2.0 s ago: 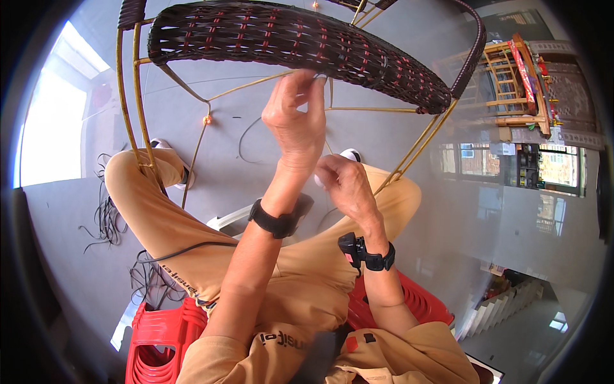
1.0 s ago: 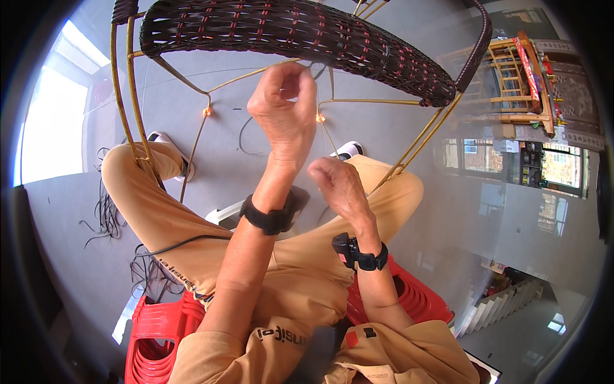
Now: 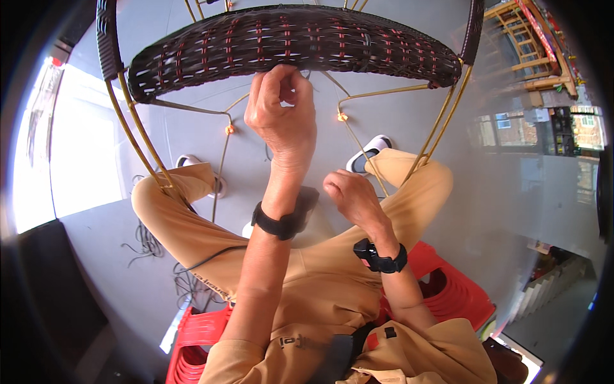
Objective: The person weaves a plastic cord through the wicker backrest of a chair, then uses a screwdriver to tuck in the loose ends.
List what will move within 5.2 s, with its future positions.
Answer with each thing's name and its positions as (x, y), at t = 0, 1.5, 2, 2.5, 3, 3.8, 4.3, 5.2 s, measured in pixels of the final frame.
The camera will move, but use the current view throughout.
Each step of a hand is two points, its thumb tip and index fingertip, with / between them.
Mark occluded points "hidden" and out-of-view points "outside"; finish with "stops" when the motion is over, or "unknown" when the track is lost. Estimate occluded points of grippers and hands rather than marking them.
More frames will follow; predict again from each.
screwdriver with yellow and black handle: hidden hidden hidden hidden (538, 296) (358, 104) (356, 104) (347, 97)
left hand: (294, 75)/(295, 71) (264, 67)/(255, 62) (269, 58)/(263, 59) (259, 63)/(253, 60) (294, 74)/(292, 72) (294, 70)/(290, 70) (295, 71)/(289, 70) (300, 77)/(296, 72)
right hand: (330, 183)/(332, 185) (345, 188)/(345, 190) (497, 311)/(496, 307) (469, 333)/(469, 334) (523, 304)/(528, 298) (363, 119)/(362, 96) (359, 119)/(359, 98) (364, 120)/(355, 89)

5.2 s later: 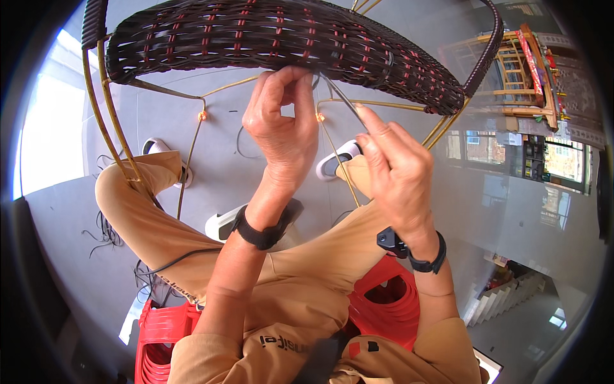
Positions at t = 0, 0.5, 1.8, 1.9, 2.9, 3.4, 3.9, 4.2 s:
screwdriver with yellow and black handle: (354, 112) (355, 95) (354, 133) (353, 136) (346, 168) (338, 172) (350, 153) (351, 154)
left hand: (305, 78)/(303, 73) (306, 79)/(304, 71) (299, 72)/(295, 67) (298, 73)/(295, 68) (303, 79)/(306, 76) (291, 72)/(295, 75) (299, 80)/(298, 74) (309, 79)/(307, 82)
right hand: (366, 139)/(365, 107) (375, 118)/(368, 94) (358, 149)/(358, 126) (355, 151)/(356, 127) (349, 181)/(349, 161) (342, 187)/(339, 166) (352, 172)/(352, 150) (350, 170)/(352, 147)

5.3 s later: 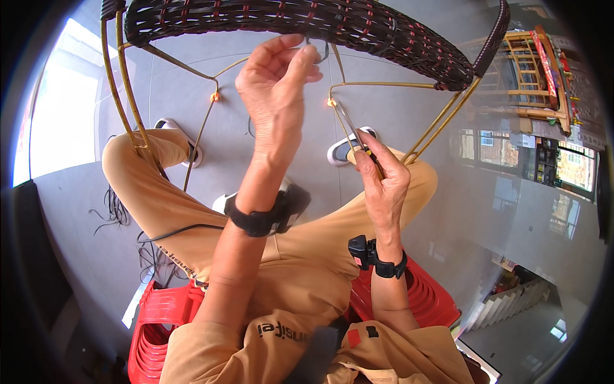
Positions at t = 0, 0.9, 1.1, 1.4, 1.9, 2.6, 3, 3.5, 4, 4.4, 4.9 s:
screwdriver with yellow and black handle: (362, 144) (329, 93) (327, 98) (353, 82) (360, 81) (342, 71) (331, 64) (335, 70) (353, 80) (358, 79) (362, 79)
dark plastic weaving cord: (325, 54) (320, 53) (320, 51) (316, 66) hidden hidden hidden hidden (319, 52) stops
left hand: (310, 46)/(307, 43) (304, 82)/(300, 80) (298, 88)/(293, 87) (282, 55)/(288, 46) (301, 35)/(305, 32) (301, 35)/(307, 34) (284, 35)/(301, 29) (278, 38)/(294, 30) (302, 48)/(304, 43) (306, 51)/(305, 45) (308, 62)/(309, 54)
right hand: (359, 156)/(362, 134) (318, 82)/(313, 64) (307, 87)/(306, 77) (319, 75)/(323, 69) (342, 63)/(335, 69) (310, 65)/(306, 70) (304, 58)/(301, 59) (308, 62)/(302, 62) (328, 62)/(317, 58) (322, 59)/(321, 57) (319, 61)/(323, 59)

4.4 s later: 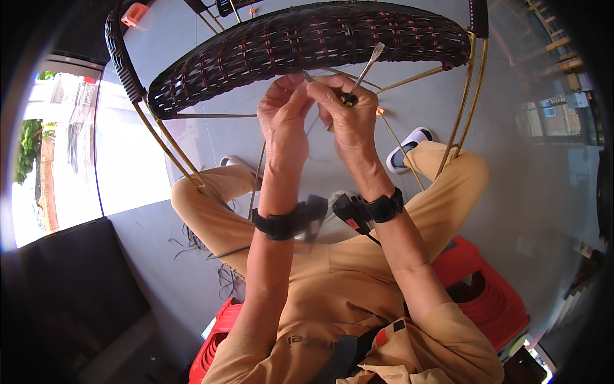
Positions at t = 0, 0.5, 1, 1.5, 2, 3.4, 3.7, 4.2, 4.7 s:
screwdriver with yellow and black handle: (352, 92) (354, 92) (327, 109) (335, 96) (314, 91) (321, 72) (337, 80) (321, 71) (336, 77)
dark plastic weaving cord: (308, 78) (304, 80) (303, 81) (298, 88) (297, 90) (306, 83) (306, 84) (309, 82) (311, 82)
left hand: (301, 82)/(300, 77) (298, 94)/(300, 86) (293, 95)/(295, 87) (270, 86)/(272, 82) (275, 88)/(276, 82) (288, 90)/(290, 85) (290, 90)/(292, 84) (293, 89)/(296, 84) (299, 85)/(296, 76)
right hand: (310, 87)/(312, 85) (309, 89)/(313, 86) (305, 98)/(307, 93) (339, 110)/(337, 97) (329, 109)/(326, 94) (348, 82)/(349, 79) (344, 86)/(337, 97) (356, 83)/(349, 70) (346, 83)/(342, 89)

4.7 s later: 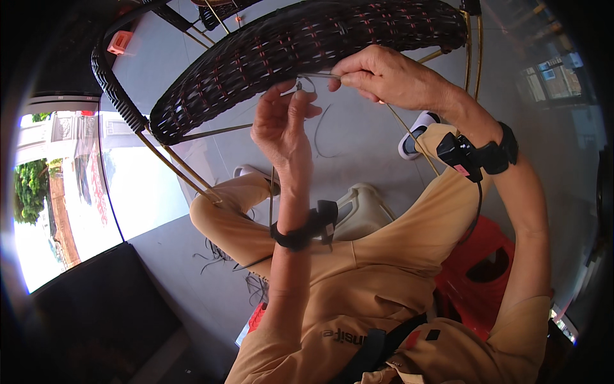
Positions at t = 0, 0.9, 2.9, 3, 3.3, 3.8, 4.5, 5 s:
screwdriver with yellow and black handle: (336, 77) (357, 94) (342, 77) (343, 79) (345, 85) (348, 72) (359, 72) (363, 72)
right hand: (347, 82)/(343, 89) (366, 107)/(360, 94) (358, 84)/(364, 79) (355, 87)/(363, 83) (354, 93)/(350, 103) (371, 70)/(365, 63) (364, 81)/(354, 68) (366, 79)/(354, 68)

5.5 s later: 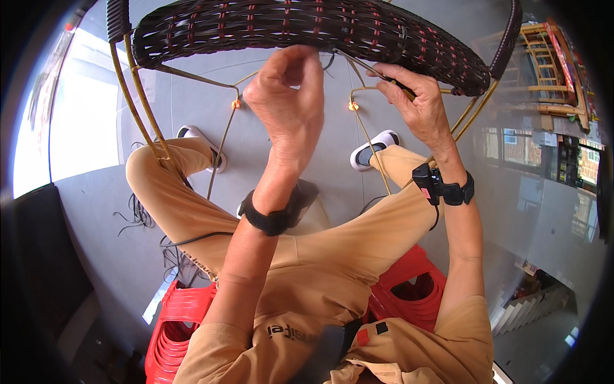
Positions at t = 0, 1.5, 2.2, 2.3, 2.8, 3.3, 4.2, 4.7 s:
screwdriver with yellow and black handle: (381, 76) (382, 81) (393, 89) (395, 92) (397, 114) (407, 123) (374, 64) (374, 70)
left hand: (312, 56)/(310, 54) (314, 53)/(318, 47) (312, 56)/(317, 47) (311, 55)/(315, 47) (308, 54)/(307, 47) (318, 58)/(316, 48) (321, 58)/(310, 52) (331, 65)/(329, 59)
right hand: (384, 84)/(374, 69) (382, 88)/(383, 73) (393, 99)/(395, 83) (397, 103)/(399, 88) (396, 124)/(397, 108) (391, 122)/(396, 107) (347, 54)/(353, 58) (343, 66)/(345, 69)

